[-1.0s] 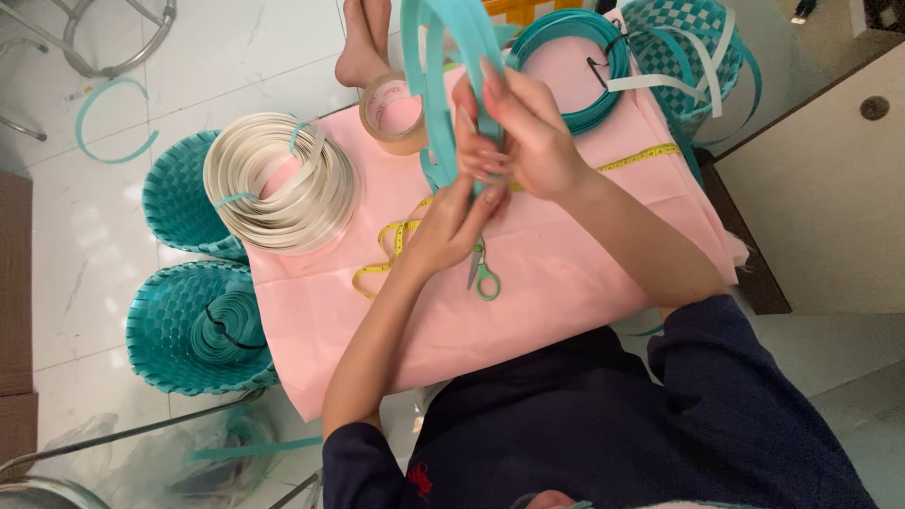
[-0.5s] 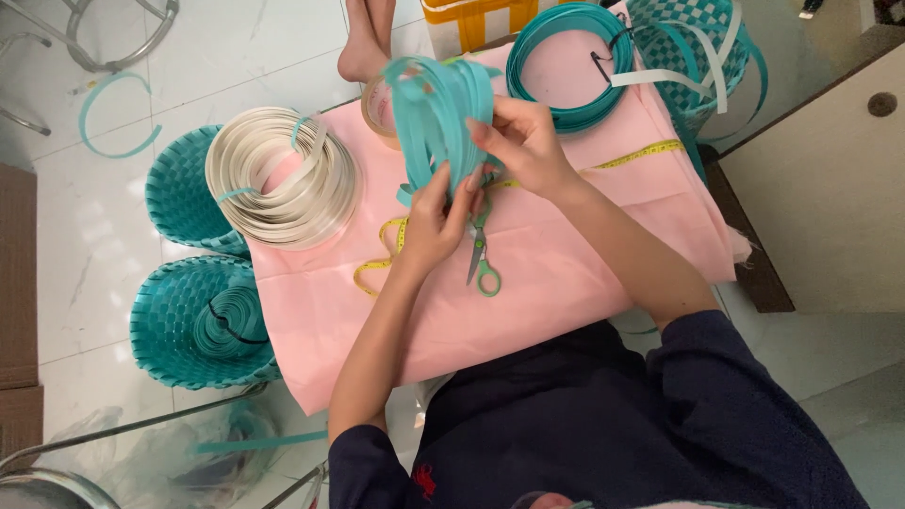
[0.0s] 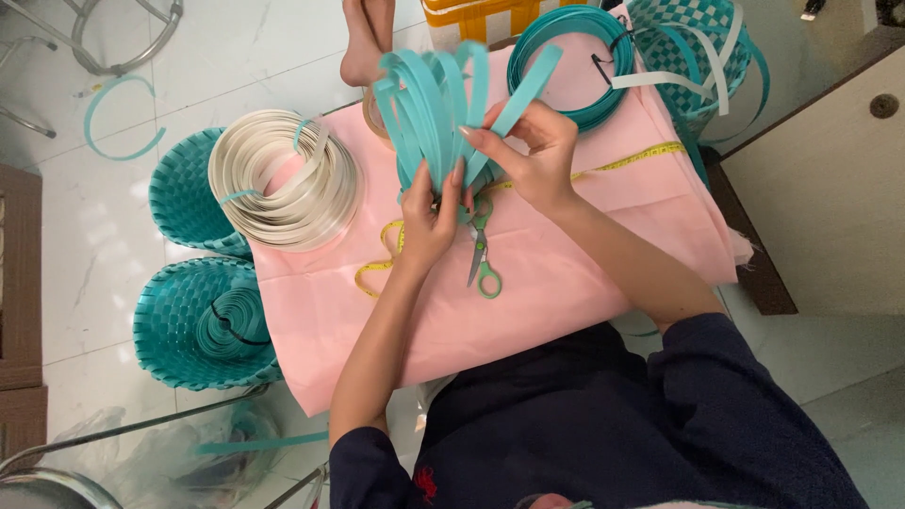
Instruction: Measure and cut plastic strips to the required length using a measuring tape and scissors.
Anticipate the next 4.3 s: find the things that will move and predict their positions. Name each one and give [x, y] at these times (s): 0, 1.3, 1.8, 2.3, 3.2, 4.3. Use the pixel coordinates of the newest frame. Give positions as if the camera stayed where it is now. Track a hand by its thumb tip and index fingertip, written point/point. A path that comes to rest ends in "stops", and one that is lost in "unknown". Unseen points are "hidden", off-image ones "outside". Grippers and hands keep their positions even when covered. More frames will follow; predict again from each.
bunch of light teal plastic strips: [441, 119] [449, 130] [446, 126] [450, 123] [455, 126] [462, 132]
left hand: [455, 172]/[466, 177] [463, 182]/[455, 194] [464, 183]/[451, 197] [457, 177]/[464, 181] [460, 183]/[460, 195] [470, 188]/[478, 195]
right hand: [470, 132]/[483, 120] [470, 126]/[481, 106] [472, 123]/[473, 116] [485, 120]/[485, 116] [480, 119]/[478, 108] [468, 140]/[465, 136]

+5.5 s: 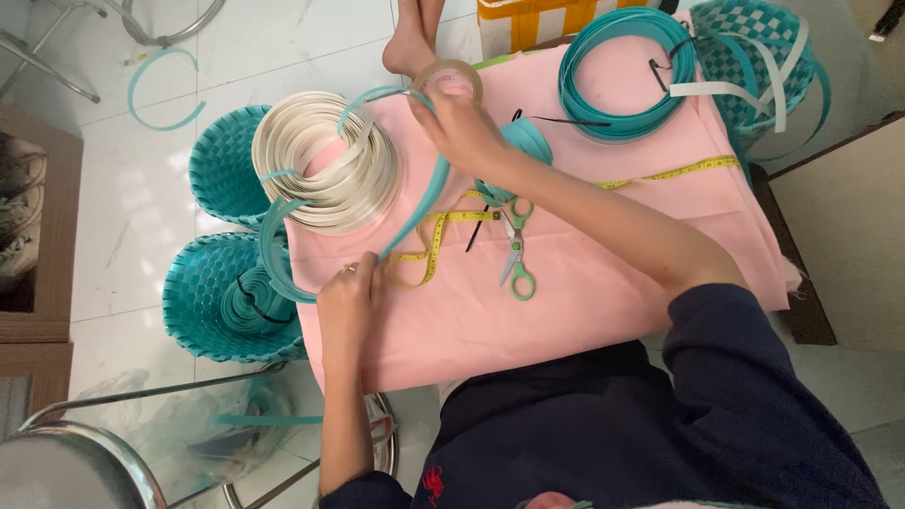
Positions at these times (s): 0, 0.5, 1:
bunch of light teal plastic strips: [414, 215] [390, 216] [380, 218]
left hand: [377, 267]/[369, 275] [346, 274]/[334, 263] [328, 265]/[326, 247]
right hand: [413, 101]/[424, 108] [386, 110]/[395, 96] [400, 109]/[402, 90]

